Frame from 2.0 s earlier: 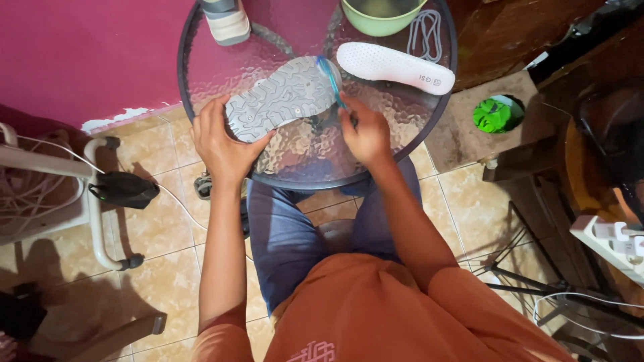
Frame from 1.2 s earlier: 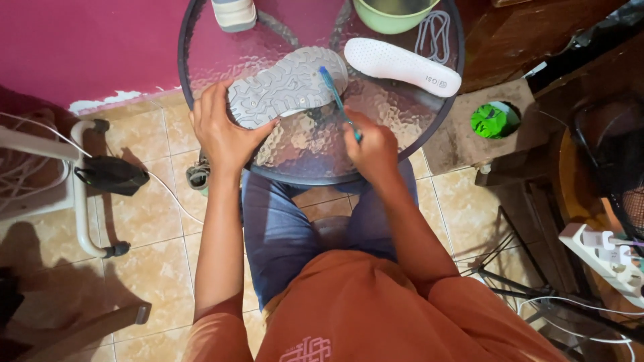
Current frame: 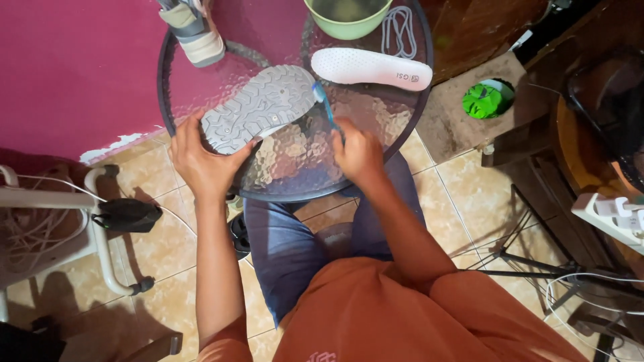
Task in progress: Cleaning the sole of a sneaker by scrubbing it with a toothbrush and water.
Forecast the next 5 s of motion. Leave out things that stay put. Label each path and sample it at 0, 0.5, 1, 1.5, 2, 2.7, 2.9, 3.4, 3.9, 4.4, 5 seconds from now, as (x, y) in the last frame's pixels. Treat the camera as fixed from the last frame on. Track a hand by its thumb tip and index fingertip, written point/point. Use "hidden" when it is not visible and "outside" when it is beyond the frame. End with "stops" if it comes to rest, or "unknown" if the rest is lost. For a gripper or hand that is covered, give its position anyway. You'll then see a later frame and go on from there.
grey-soled sneaker: (260, 109) (254, 103) (252, 110) (251, 112) (252, 118) (244, 100) stops
blue toothbrush: (329, 113) (324, 115) (309, 100) (305, 104) (327, 114) (312, 117) (295, 124) (301, 114) (318, 111) (298, 123) (326, 110)
left hand: (255, 143)/(202, 112) (245, 141)/(197, 105) (252, 144)/(199, 116) (250, 144)/(198, 116) (246, 155)/(184, 123) (246, 131)/(194, 109) stops
right hand: (334, 134)/(334, 122) (331, 141)/(330, 126) (316, 124)/(315, 109) (312, 127)/(309, 112) (336, 137)/(332, 123) (321, 143)/(318, 124) (302, 151)/(299, 135) (308, 140)/(306, 123) (321, 138)/(322, 121) (309, 148)/(304, 132) (330, 131)/(330, 116)

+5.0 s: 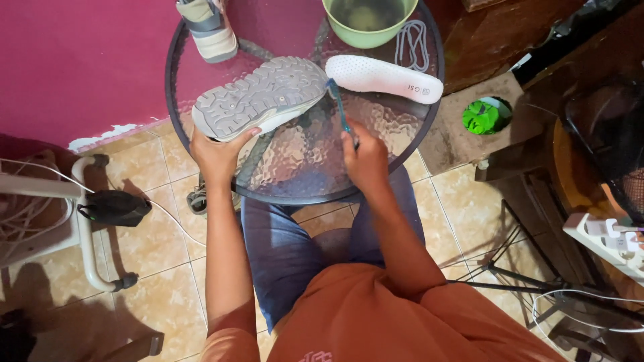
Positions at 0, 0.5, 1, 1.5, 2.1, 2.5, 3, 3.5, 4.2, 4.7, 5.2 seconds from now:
blue toothbrush: (342, 114) (329, 114) (319, 121) (320, 117) (300, 128) (306, 120) (322, 123) (279, 123) (279, 111) (293, 135) (293, 136)
left hand: (259, 130)/(210, 105) (259, 131)/(210, 105) (258, 132)/(209, 104) (259, 134)/(210, 110) (259, 136)/(209, 112) (260, 136)/(207, 109) (260, 141)/(210, 114) (260, 139)/(211, 112) (261, 137)/(213, 113) (261, 137)/(213, 112) (259, 136)/(214, 119)
right hand: (344, 135)/(345, 120) (333, 142)/(332, 128) (330, 145)/(324, 132) (328, 143)/(325, 128) (313, 153)/(307, 139) (317, 142)/(312, 128) (330, 146)/(328, 131) (295, 153)/(289, 114) (293, 146)/(294, 113) (305, 160)/(304, 147) (307, 160)/(307, 151)

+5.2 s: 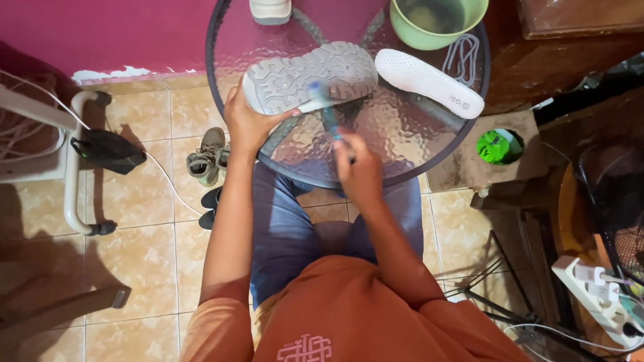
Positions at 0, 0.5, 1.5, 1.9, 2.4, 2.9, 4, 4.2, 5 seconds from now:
blue toothbrush: (330, 118) (328, 110) (273, 99) (274, 136) (305, 84) (299, 107) (351, 87) (379, 81) (367, 88)
right hand: (338, 145)/(339, 137) (335, 140)/(334, 131) (289, 127)/(286, 112) (288, 153)/(284, 144) (315, 115)/(313, 105) (314, 134)/(309, 122) (353, 114)/(357, 107) (379, 108)/(384, 85) (367, 120)/(368, 98)

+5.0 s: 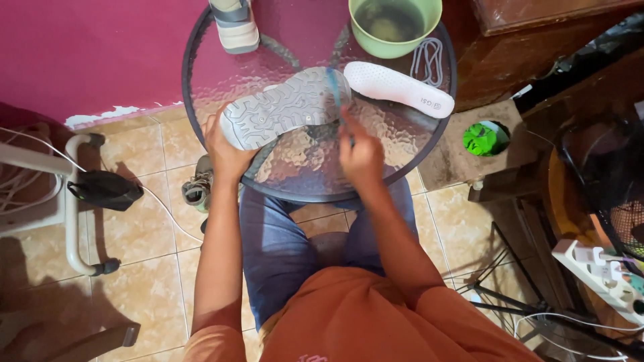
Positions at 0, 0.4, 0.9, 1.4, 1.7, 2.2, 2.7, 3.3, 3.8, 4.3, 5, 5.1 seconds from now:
blue toothbrush: (339, 103) (292, 135) (312, 116) (301, 101) (309, 136) (298, 135) (288, 139) (342, 103) (332, 111) (346, 99) (359, 119) (357, 111)
left hand: (267, 136)/(232, 104) (268, 137)/(233, 104) (266, 136)/(233, 103) (264, 134)/(234, 104) (261, 135)/(234, 105) (258, 131)/(234, 104) (256, 129)/(233, 104) (263, 135)/(234, 102) stops
right hand: (344, 133)/(342, 111) (309, 163)/(300, 144) (325, 142)/(319, 126) (316, 128)/(308, 110) (319, 161)/(312, 144) (311, 161)/(302, 146) (301, 165)/(290, 149) (351, 131)/(348, 112) (342, 140)/(337, 120) (350, 126)/(347, 107) (367, 143)/(363, 125) (361, 136)/(359, 117)

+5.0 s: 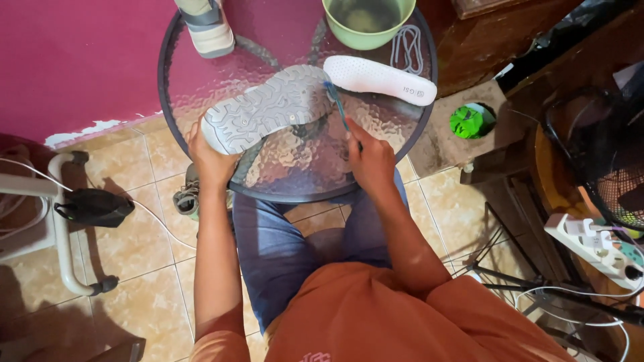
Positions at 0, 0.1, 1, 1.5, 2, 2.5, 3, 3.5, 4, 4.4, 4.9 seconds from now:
blue toothbrush: (342, 114) (340, 106) (338, 127) (344, 129) (335, 137) (323, 137) (329, 132) (328, 120) (326, 132) (307, 127) (327, 123)
left hand: (242, 138)/(215, 112) (242, 138)/(215, 112) (249, 136)/(217, 117) (249, 136)/(216, 114) (251, 136)/(217, 114) stops
right hand: (352, 137)/(347, 120) (346, 131)/(342, 112) (337, 152)/(335, 132) (345, 153)/(345, 133) (336, 163)/(336, 143) (325, 166)/(324, 145) (333, 159)/(330, 139) (331, 145)/(328, 126) (331, 160)/(328, 139) (314, 156)/(309, 135) (333, 149)/(329, 132)

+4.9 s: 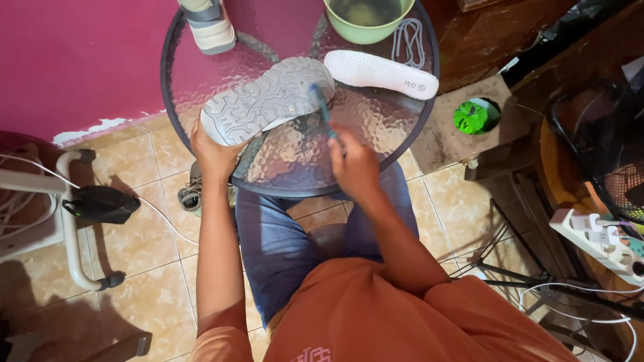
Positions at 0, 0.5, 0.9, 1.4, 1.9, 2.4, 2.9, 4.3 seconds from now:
grey-soled sneaker: (267, 101) (267, 101) (267, 102) (265, 99) (264, 100) (264, 100) (264, 102) (280, 120)
blue toothbrush: (327, 118) (330, 108) (335, 112) (327, 107) (312, 104) (309, 107) (319, 91) (344, 85)
left hand: (256, 129)/(217, 106) (258, 131)/(219, 109) (256, 132)/(219, 111) (257, 131)/(217, 109) (257, 131)/(218, 111) (254, 130)/(216, 107) (251, 133)/(215, 109) (271, 163)/(227, 123)
right hand: (333, 144)/(330, 127) (336, 133)/(332, 120) (341, 134)/(339, 121) (337, 132)/(331, 118) (318, 132)/(315, 116) (317, 134)/(312, 119) (324, 119)/(320, 101) (346, 112)/(351, 90)

